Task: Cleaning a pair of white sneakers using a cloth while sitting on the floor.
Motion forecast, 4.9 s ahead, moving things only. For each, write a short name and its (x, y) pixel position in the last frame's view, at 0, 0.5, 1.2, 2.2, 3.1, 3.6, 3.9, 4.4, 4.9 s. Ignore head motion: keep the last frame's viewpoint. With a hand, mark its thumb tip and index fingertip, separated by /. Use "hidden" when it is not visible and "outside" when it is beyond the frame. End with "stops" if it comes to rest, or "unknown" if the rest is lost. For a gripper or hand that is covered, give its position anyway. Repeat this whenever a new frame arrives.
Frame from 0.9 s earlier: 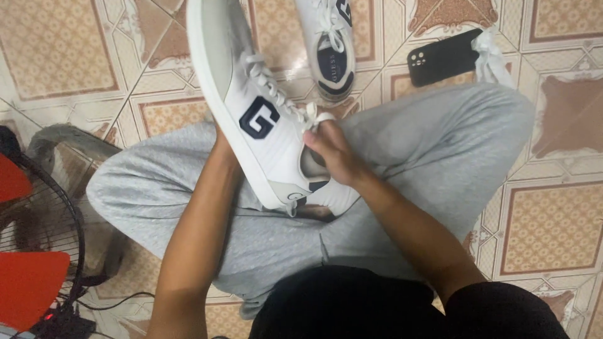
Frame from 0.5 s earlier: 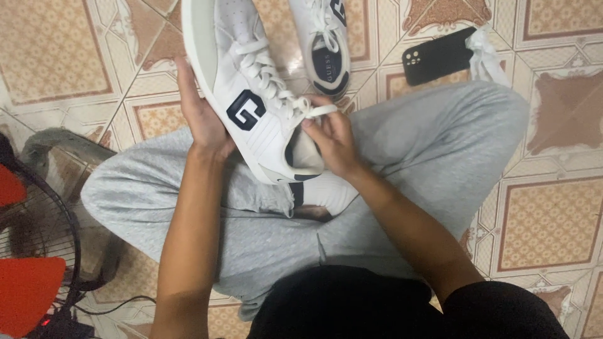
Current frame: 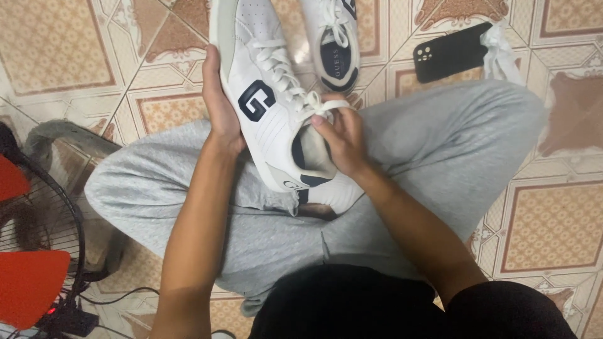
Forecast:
white sneaker with navy G logo: (270, 94) (263, 91) (279, 90) (285, 91) (284, 94) (278, 95) (280, 95) stops
left hand: (212, 49)/(255, 30) (207, 42)/(246, 25) (231, 49)/(264, 40) (247, 53)/(280, 50) (283, 88)/(253, 44) (263, 78)/(261, 61) (266, 71)/(253, 45) (255, 71)/(255, 41) (256, 84)/(263, 47)
right hand: (313, 118)/(314, 104) (316, 136)/(303, 106) (312, 114)/(311, 108) (315, 120)/(318, 114) (307, 115)/(312, 110) (298, 121)/(299, 91) (300, 118)/(302, 94) (304, 115)/(310, 104) (307, 118)/(316, 103)

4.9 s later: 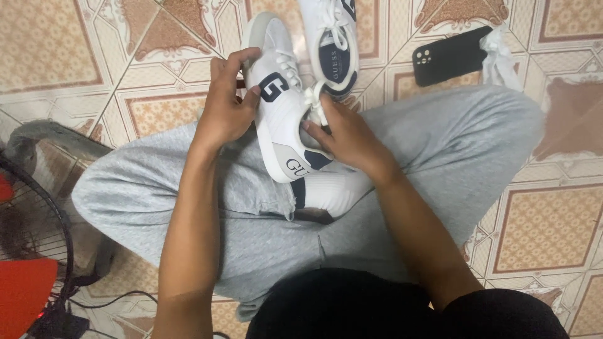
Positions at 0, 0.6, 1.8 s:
left hand: (253, 88)/(260, 51) (268, 96)/(263, 58) (262, 80)/(258, 63)

